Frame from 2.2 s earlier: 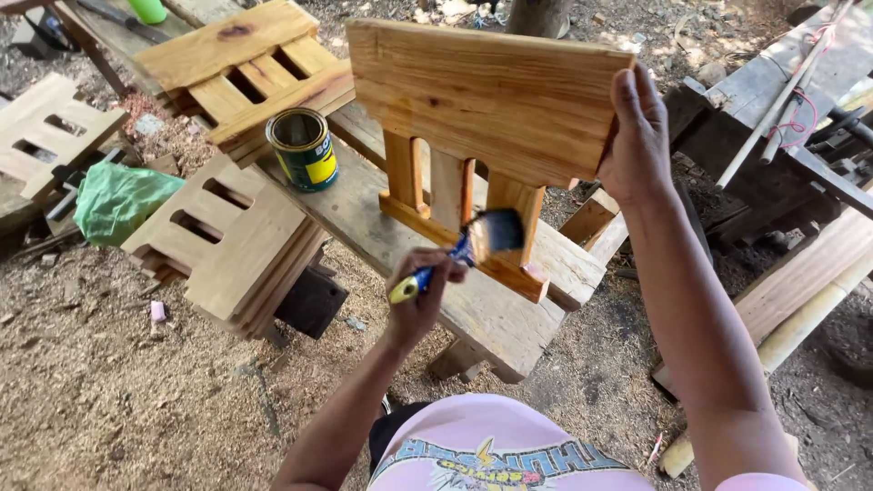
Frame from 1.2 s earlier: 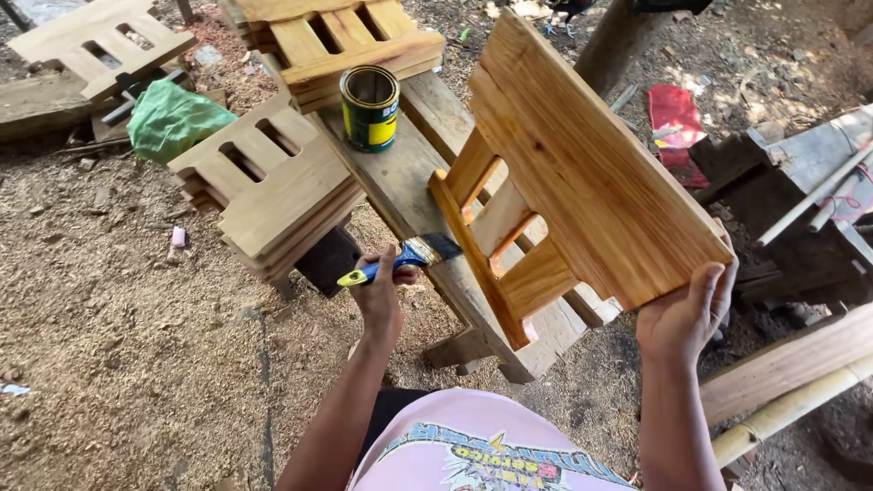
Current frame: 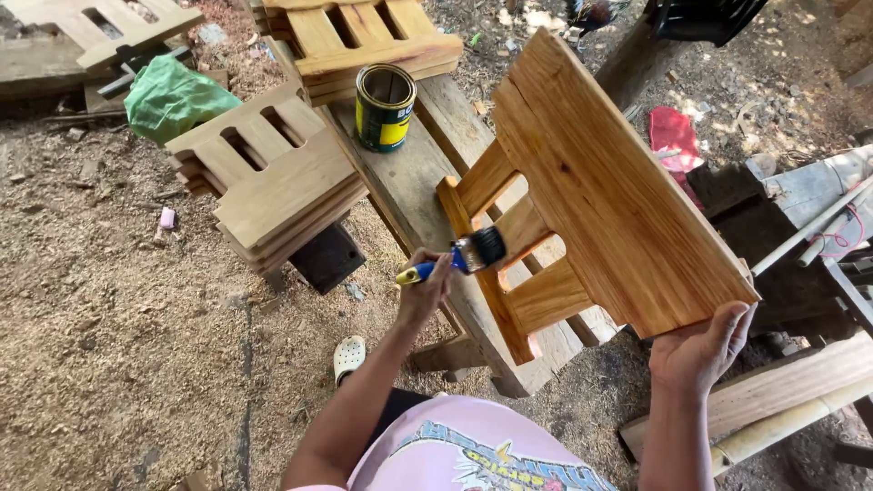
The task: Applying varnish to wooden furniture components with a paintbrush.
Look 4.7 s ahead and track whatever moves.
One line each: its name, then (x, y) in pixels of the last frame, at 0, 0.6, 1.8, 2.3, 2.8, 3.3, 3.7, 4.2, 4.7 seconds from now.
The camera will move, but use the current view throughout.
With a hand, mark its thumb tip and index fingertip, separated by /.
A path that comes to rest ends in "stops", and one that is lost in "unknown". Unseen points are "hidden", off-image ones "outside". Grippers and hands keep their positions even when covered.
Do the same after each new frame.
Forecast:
blue and yellow paintbrush: (456, 259) (475, 229) (452, 266) (452, 236) (456, 270) (476, 262) (463, 233) (472, 252) (469, 240)
left hand: (445, 258)/(446, 263) (456, 227)/(467, 236) (434, 258)/(436, 264) (440, 236)/(443, 240) (452, 268)/(456, 272) (462, 253)/(467, 259) (456, 236)/(459, 242) (467, 248)/(471, 253) (471, 243)/(475, 250)

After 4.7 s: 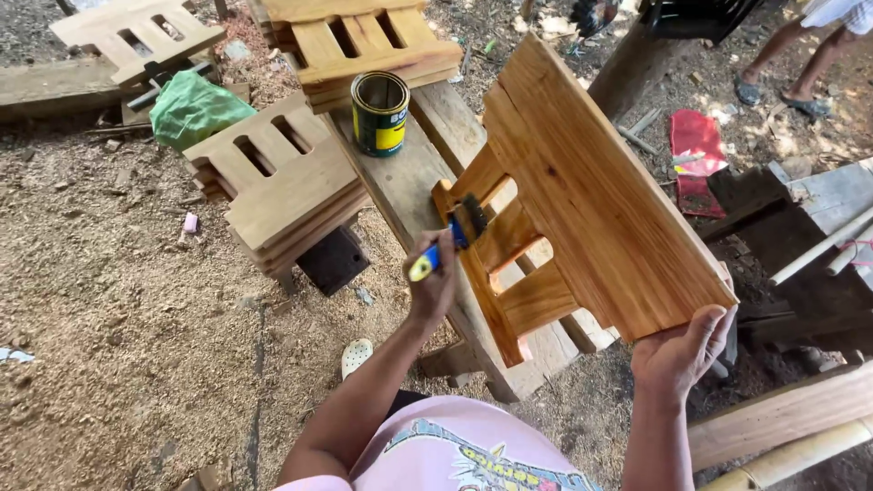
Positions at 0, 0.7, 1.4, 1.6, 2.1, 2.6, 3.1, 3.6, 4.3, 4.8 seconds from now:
blue and yellow paintbrush: (452, 237) (437, 266) (451, 272) (464, 267) (483, 189) (481, 140) (474, 205) (463, 201) (443, 195) (447, 197)
slotted wooden furniture panel: (570, 211) (568, 219) (576, 200) (575, 174) (564, 127) (565, 105) (564, 101) (550, 91) (534, 75) (539, 81)
left hand: (453, 240)/(457, 248) (434, 261)/(441, 269) (450, 273)/(453, 279) (461, 271)/(464, 271) (474, 203)/(482, 194) (471, 162)/(476, 158) (462, 200)/(470, 196) (454, 198)/(462, 193) (427, 198)/(433, 203) (432, 190)/(442, 185)
right hand: (723, 317)/(716, 283) (716, 323)/(713, 288) (738, 285)/(728, 251) (751, 220)/(729, 197) (762, 109)/(739, 98) (755, 74)/(733, 70) (735, 54)/(721, 52) (719, 47)/(705, 43) (699, 20)/(689, 15) (705, 27)/(695, 21)

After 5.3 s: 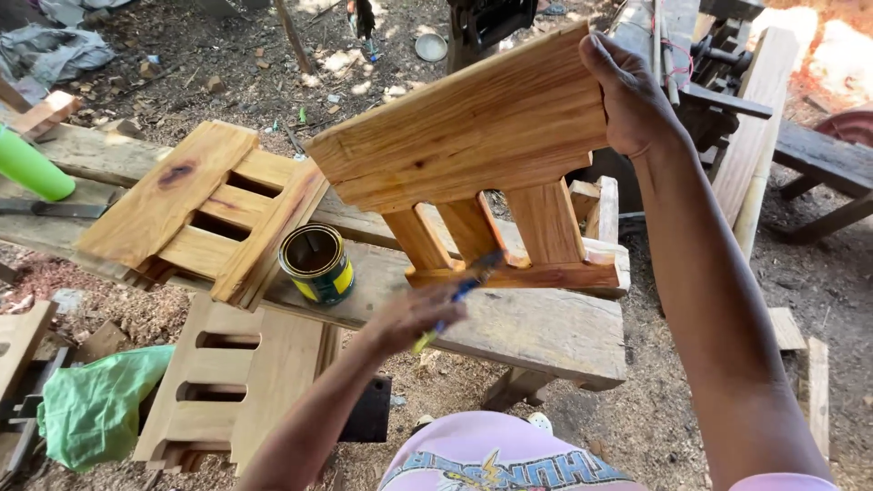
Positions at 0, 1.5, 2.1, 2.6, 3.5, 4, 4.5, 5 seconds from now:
blue and yellow paintbrush: (461, 292) (420, 221) (452, 274) (472, 293) (405, 251) (383, 236) (417, 278) (394, 236)
slotted wooden furniture panel: (468, 160) (479, 163) (478, 158) (472, 163) (480, 170) (481, 170) (488, 178) (504, 185)
left hand: (447, 286)/(451, 278) (429, 244)/(425, 228) (449, 291)/(451, 274) (454, 304)/(459, 302) (414, 268)/(412, 263) (398, 253)/(395, 249) (424, 273)/(421, 279) (380, 239)/(386, 237)
right hand: (593, 44)/(567, 43) (617, 51)/(589, 51) (607, 44)/(580, 43) (599, 50)/(571, 46) (586, 58)/(560, 57) (586, 57)/(559, 53) (619, 76)/(596, 87) (648, 82)/(627, 83)

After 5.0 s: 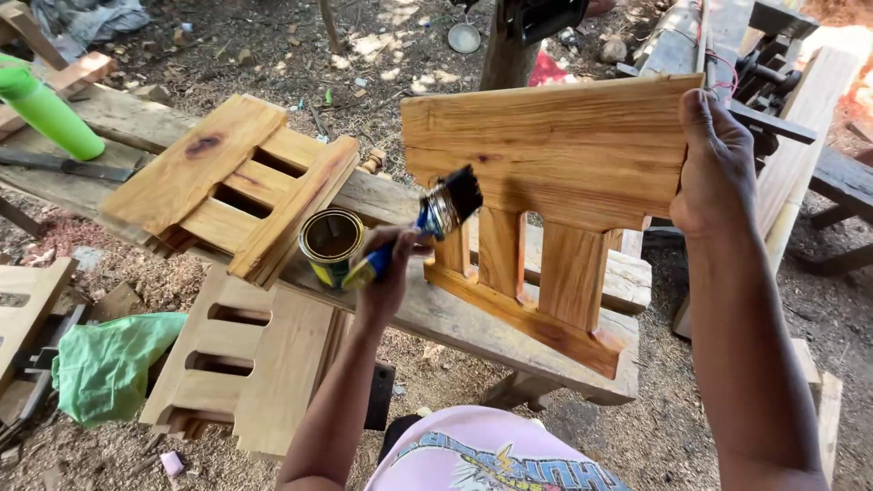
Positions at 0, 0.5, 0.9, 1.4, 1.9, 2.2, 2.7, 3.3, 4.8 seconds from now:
blue and yellow paintbrush: (416, 229) (380, 163) (457, 208) (388, 247) (467, 260) (479, 289) (454, 258) (461, 295) (494, 373)
slotted wooden furniture panel: (535, 188) (542, 193) (531, 184) (523, 171) (507, 170) (510, 165) (504, 166) (509, 170) (503, 177)
left hand: (402, 231)/(408, 230) (382, 171)/(386, 171) (424, 213)/(434, 212) (375, 243)/(378, 245) (473, 272)/(468, 275) (480, 292)/(478, 290) (468, 270)/(465, 270) (445, 292)/(445, 295) (489, 395)/(488, 393)
right hand: (702, 95)/(677, 94) (717, 112)/(691, 118) (679, 80)/(653, 79) (639, 71)/(615, 54) (587, 54)/(566, 52) (583, 52)/(568, 38) (583, 53)/(567, 41) (596, 54)/(568, 61) (623, 35)/(605, 47)

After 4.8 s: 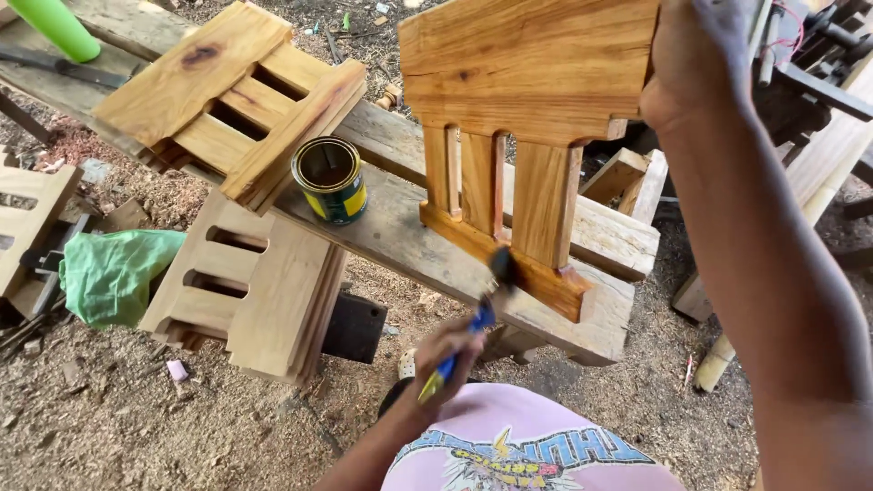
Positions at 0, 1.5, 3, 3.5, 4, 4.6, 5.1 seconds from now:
blue and yellow paintbrush: (477, 321) (549, 335) (497, 398) (464, 401) (445, 429) (436, 440) (401, 469)
slotted wooden furniture panel: (514, 116) (588, 241) (588, 257) (585, 264) (588, 267) (585, 262) (594, 239)
left hand: (469, 340)/(469, 338) (536, 339)/(539, 331) (512, 389)/(503, 390) (477, 397)/(472, 396) (451, 419)/(446, 418) (439, 437)/(434, 434) (399, 462)/(395, 457)
right hand: outside (742, 354)/(730, 302) (569, 178)/(543, 153) (605, 204)/(548, 210) (595, 199)/(556, 203) (595, 198)/(562, 211) (684, 164)/(643, 155)

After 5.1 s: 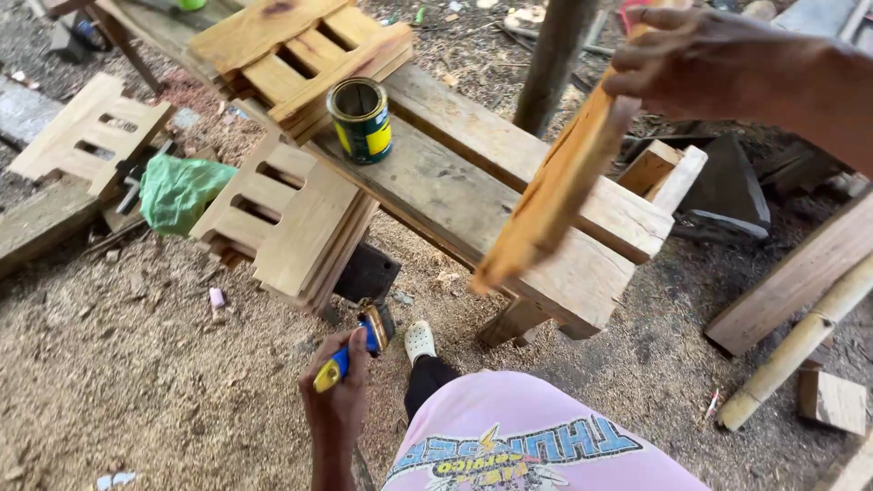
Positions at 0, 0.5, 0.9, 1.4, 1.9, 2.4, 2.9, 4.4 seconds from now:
blue and yellow paintbrush: (359, 342) (328, 263) (282, 174) (275, 85) (355, 59) (379, 84) (360, 60) (347, 52)
slotted wooden furniture panel: (566, 170) (586, 134) (585, 131) (558, 137) (546, 132) (550, 125) (549, 133) (556, 133)
left hand: (357, 333)/(357, 335) (323, 253)/(324, 257) (282, 160)/(286, 171) (273, 71)/(276, 85) (361, 32)/(347, 54) (393, 75)/(380, 78) (374, 40)/(360, 47) (356, 33)/(344, 38)
right hand: (654, 98)/(618, 89) (609, 100)/(629, 75) (603, 98)/(631, 95) (576, 115)/(601, 109) (569, 107)/(600, 86) (593, 79)/(598, 76) (597, 82)/(603, 78) (599, 86)/(603, 81)

